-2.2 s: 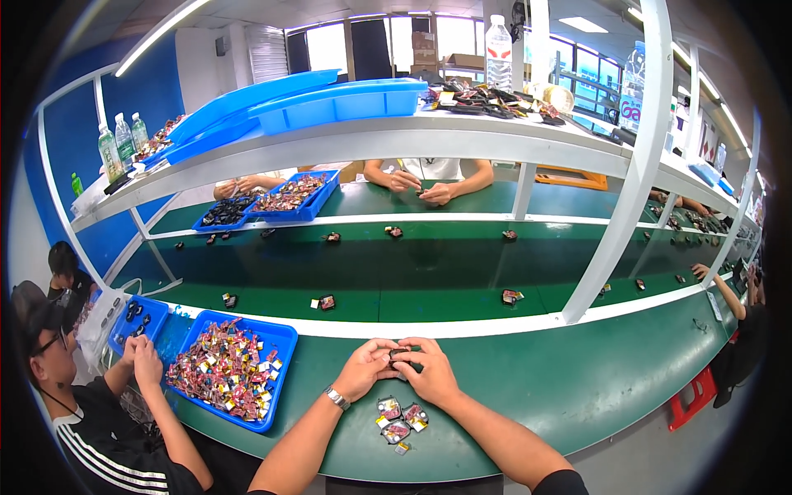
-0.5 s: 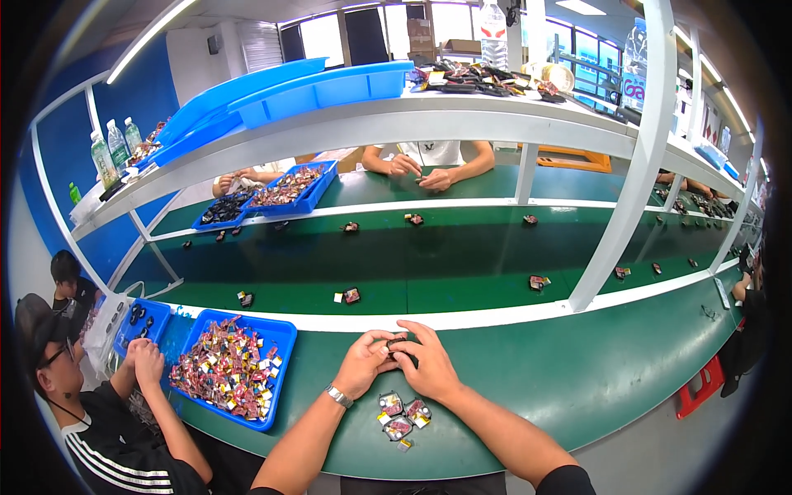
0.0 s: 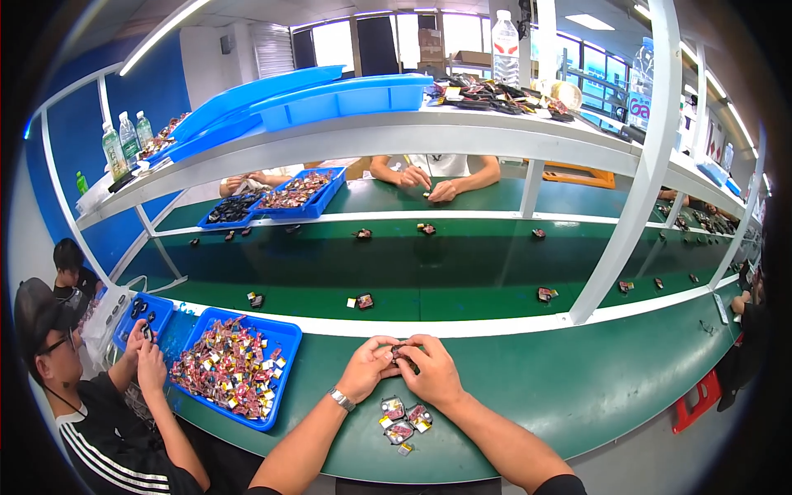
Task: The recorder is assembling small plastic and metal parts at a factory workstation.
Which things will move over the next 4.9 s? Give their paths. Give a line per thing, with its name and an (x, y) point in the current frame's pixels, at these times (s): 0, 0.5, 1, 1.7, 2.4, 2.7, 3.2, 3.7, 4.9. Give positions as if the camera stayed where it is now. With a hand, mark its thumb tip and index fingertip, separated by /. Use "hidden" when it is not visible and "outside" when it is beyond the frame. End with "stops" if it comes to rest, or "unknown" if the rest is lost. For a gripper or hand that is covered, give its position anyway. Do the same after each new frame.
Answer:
black plastic housing with circuit board and battery: (398, 354) (403, 359) (421, 333) (463, 299) stops
black plastic housing with circuit board and battery: (364, 301) (364, 301) (364, 301) (380, 306) (387, 379) (390, 377) (390, 376) (402, 377) (401, 369)
left hand: (390, 353)/(396, 344) (394, 353)/(397, 346) (387, 344)/(387, 336) (378, 337)/(379, 332) (395, 352)/(407, 346) (396, 358)/(406, 347) (395, 361)/(402, 348) (399, 363)/(405, 352) (392, 359)/(396, 349)
right hand: (404, 359)/(403, 351) (403, 359)/(405, 350) (426, 328)/(429, 322) (392, 310)/(405, 292) (413, 371)/(403, 352) (411, 372)/(407, 362) (407, 370)/(404, 365) (407, 371)/(407, 367) (401, 369)/(396, 361)

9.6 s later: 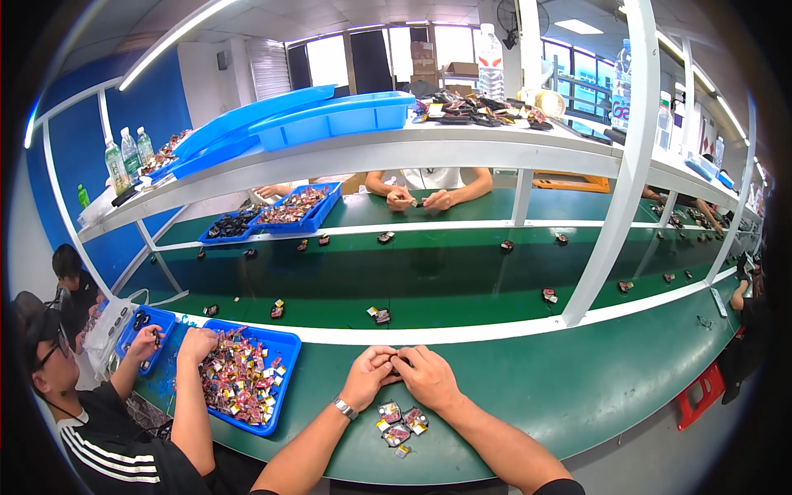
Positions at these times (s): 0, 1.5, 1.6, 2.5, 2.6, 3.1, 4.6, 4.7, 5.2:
black plastic housing with circuit board and battery: (395, 364) (404, 366) (405, 366) (449, 333) (455, 328) (478, 310) stops
black plastic housing with circuit board and battery: (381, 316) (381, 316) (381, 316) (395, 317) (358, 331) (352, 336) (364, 372) (368, 372) (382, 364)
left hand: (390, 363)/(394, 352) (394, 368)/(395, 358) (394, 368)/(394, 358) (389, 357)/(391, 348) (377, 348)/(382, 337) (380, 352)/(383, 348) (390, 360)/(401, 351) (389, 360)/(400, 349) (391, 366)/(399, 350)
right hand: (404, 370)/(398, 362) (402, 363)/(402, 354) (402, 363)/(402, 354) (427, 311)/(429, 306) (402, 332)/(403, 324) (389, 347)/(388, 340) (410, 375)/(398, 354) (409, 373)/(398, 358) (406, 370)/(403, 365)

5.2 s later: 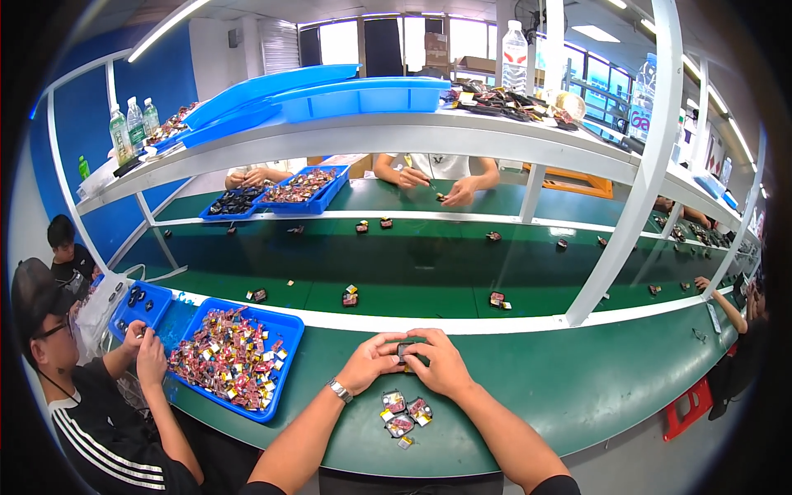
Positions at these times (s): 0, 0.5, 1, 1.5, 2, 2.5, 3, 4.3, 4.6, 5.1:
black plastic housing with circuit board and battery: (406, 353) (405, 358) (404, 355) (404, 351) (409, 350) (407, 348) (409, 348) (414, 349) (409, 345) (454, 291)
right hand: (410, 359)/(408, 354) (408, 365)/(407, 360) (403, 363)/(400, 355) (400, 362)/(395, 354) (401, 361)/(397, 350) (401, 360)/(399, 349) (405, 356)/(406, 347) (408, 350)/(411, 341) (414, 344)/(417, 336) (454, 295)/(464, 284)

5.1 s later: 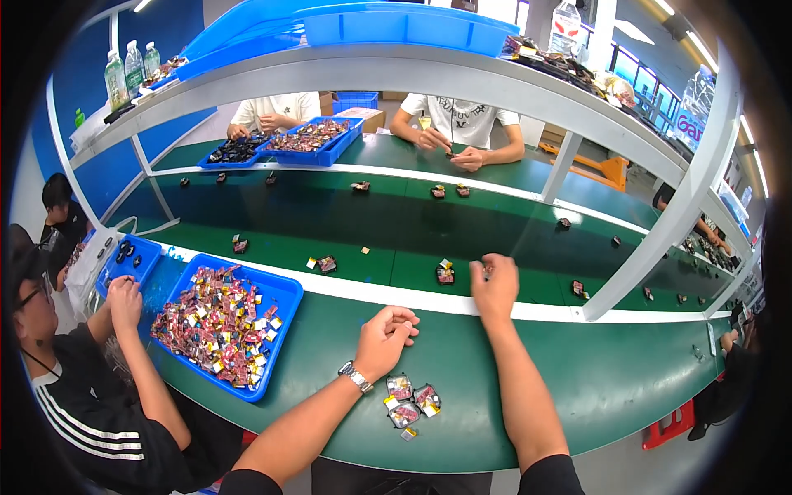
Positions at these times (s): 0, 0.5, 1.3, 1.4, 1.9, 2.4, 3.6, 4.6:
black plastic housing with circuit board and battery: (486, 270) (540, 290) stops
black plastic housing with circuit board and battery: (445, 273) (431, 333) (422, 337) (422, 336) (424, 339) (425, 339) (423, 338) (419, 333)
left hand: (409, 324)/(412, 319) (400, 314)/(410, 312) (408, 331)/(420, 317) (408, 332)/(420, 317) (410, 340)/(420, 321) (410, 338)/(419, 323) (405, 331)/(412, 322) (405, 326)/(410, 316)
right hand: (475, 271)/(487, 261) (437, 340)/(441, 312) (426, 343)/(429, 336) (426, 344)/(430, 338) (424, 343)/(423, 337) (422, 350)/(421, 344) (415, 344)/(413, 334) (418, 338)/(417, 327)

